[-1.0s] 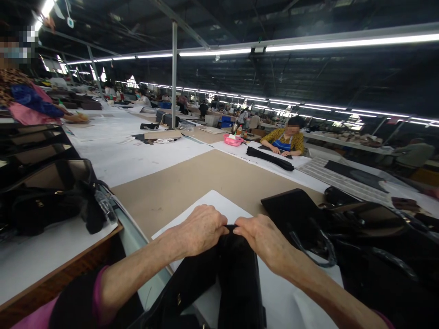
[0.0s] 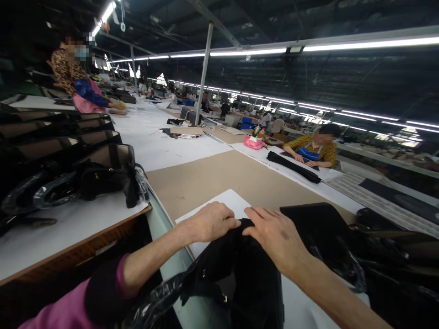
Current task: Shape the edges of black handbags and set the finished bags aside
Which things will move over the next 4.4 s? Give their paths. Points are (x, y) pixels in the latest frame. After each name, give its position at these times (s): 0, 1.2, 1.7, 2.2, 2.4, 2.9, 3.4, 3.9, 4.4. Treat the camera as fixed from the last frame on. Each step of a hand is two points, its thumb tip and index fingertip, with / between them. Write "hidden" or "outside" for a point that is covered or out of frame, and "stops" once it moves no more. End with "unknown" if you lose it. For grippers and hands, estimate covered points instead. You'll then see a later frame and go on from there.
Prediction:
black handbag with wrapped handles: (233, 274) (234, 238) (236, 241) (262, 271) (261, 268) (273, 260) (266, 257) stops
left hand: (237, 224)/(230, 234) (211, 236)/(207, 205) (201, 217)/(219, 201) (231, 239)/(253, 244) (231, 241)/(245, 231) (261, 247)/(272, 243) (258, 238)/(253, 245) (254, 237)/(259, 243) (249, 239)/(255, 243)
right hand: (244, 226)/(245, 223) (274, 234)/(276, 228) (263, 255)/(254, 253) (299, 271)/(292, 256) (294, 259)/(303, 272) (299, 255)/(307, 269) (294, 252)/(290, 250) (295, 253)/(291, 254) (293, 245)/(285, 240)

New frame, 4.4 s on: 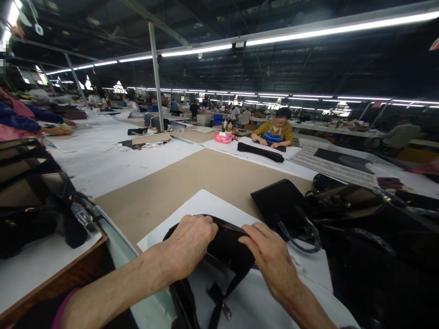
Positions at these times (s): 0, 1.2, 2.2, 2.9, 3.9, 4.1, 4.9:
black handbag with wrapped handles: (218, 256) (216, 251) (211, 264) (201, 252) (199, 256) (199, 258) (232, 263)
left hand: (202, 243)/(208, 245) (209, 220)/(209, 226) (209, 222)/(210, 228) (185, 231)/(194, 223) (195, 224)/(189, 233) (196, 225)/(191, 233) (185, 282)/(178, 227)
right hand: (243, 234)/(238, 231) (237, 228)/(238, 237) (222, 224)/(222, 226) (217, 221)/(219, 228) (207, 219)/(213, 228) (207, 219)/(212, 227) (237, 221)/(245, 235)

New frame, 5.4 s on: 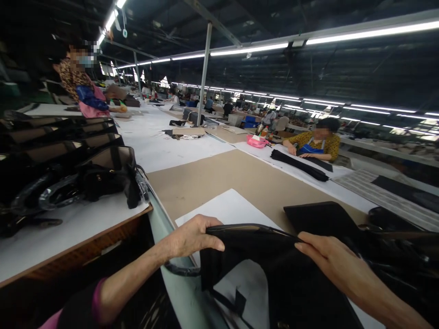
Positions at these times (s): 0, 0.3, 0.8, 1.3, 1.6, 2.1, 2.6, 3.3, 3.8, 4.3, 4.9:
black handbag with wrapped handles: (271, 272) (268, 270) (272, 273) (281, 276) (276, 275) (277, 276) (281, 280) (280, 286) (273, 283) (268, 282) (273, 292)
left hand: (225, 248)/(226, 242) (224, 241)/(225, 242) (220, 223)/(220, 232) (231, 226)/(244, 227) (237, 230)/(247, 228) (246, 224)/(246, 228) (249, 231)/(264, 233) (269, 235)/(264, 241) (270, 234)/(256, 242) (262, 226)/(253, 237) (240, 234)/(229, 249)
right hand: (296, 243)/(299, 253) (294, 244)/(296, 252) (295, 248)/(305, 267) (300, 244)/(309, 263) (301, 243)/(305, 258) (302, 246)/(307, 263) (304, 250)/(311, 267) (304, 255)/(313, 269) (283, 241)/(292, 257) (266, 233)/(272, 243) (264, 226)/(275, 241)

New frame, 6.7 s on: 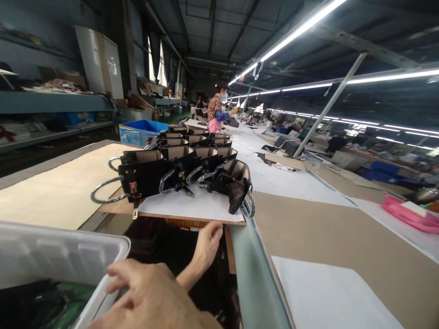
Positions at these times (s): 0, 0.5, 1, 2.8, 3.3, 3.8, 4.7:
black handbag with wrapped handles: (230, 183) (237, 186) (287, 207) hidden outside outside outside
left hand: (222, 232)/(226, 232) (230, 180)/(227, 180) (285, 188)/(281, 193) unknown

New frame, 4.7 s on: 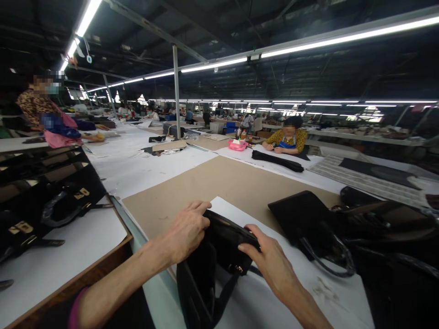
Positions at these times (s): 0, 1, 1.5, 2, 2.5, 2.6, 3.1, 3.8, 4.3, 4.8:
black handbag with wrapped handles: (216, 260) (220, 263) (215, 262) (214, 258) (214, 251) (213, 249) (214, 244) (214, 243) (213, 245) (212, 248)
left hand: (201, 228)/(204, 235) (215, 245)/(227, 245) (220, 234)/(224, 240) (223, 219)/(219, 225) (214, 213)/(213, 218) (212, 213)/(213, 216) (212, 208)/(211, 210) (207, 207)/(208, 209) (209, 210)/(210, 206) (209, 213)/(211, 212)
right hand: (245, 243)/(243, 232) (242, 241)/(243, 238) (243, 243)/(240, 239) (245, 232)/(241, 220) (241, 224)/(239, 230) (242, 223)/(240, 229) (243, 218)/(242, 225) (242, 218)/(239, 217) (243, 218)/(239, 223) (235, 218)/(236, 225)

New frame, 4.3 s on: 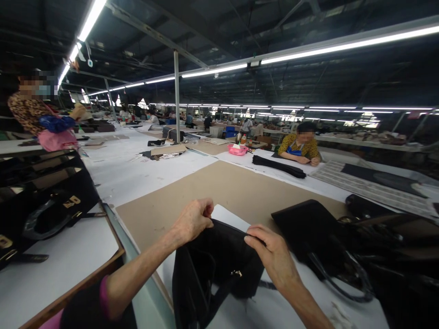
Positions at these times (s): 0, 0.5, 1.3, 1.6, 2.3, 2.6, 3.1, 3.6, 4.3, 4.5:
black handbag with wrapped handles: (214, 267) (213, 272) (205, 282) (206, 279) (248, 302) (240, 305) (226, 302) (218, 289) (223, 290) (224, 291)
left hand: (210, 224)/(212, 219) (210, 228)/(212, 226) (206, 230)/(211, 221) (202, 229)/(210, 219) unknown
right hand: (248, 235)/(244, 240) (240, 235)/(241, 243) (214, 232)/(218, 235) (208, 231)/(212, 238) (253, 250)/(267, 266) (270, 259)/(278, 277) (261, 253)/(235, 232) (222, 257)/(221, 262) (220, 243)/(222, 255) (223, 241)/(223, 249)

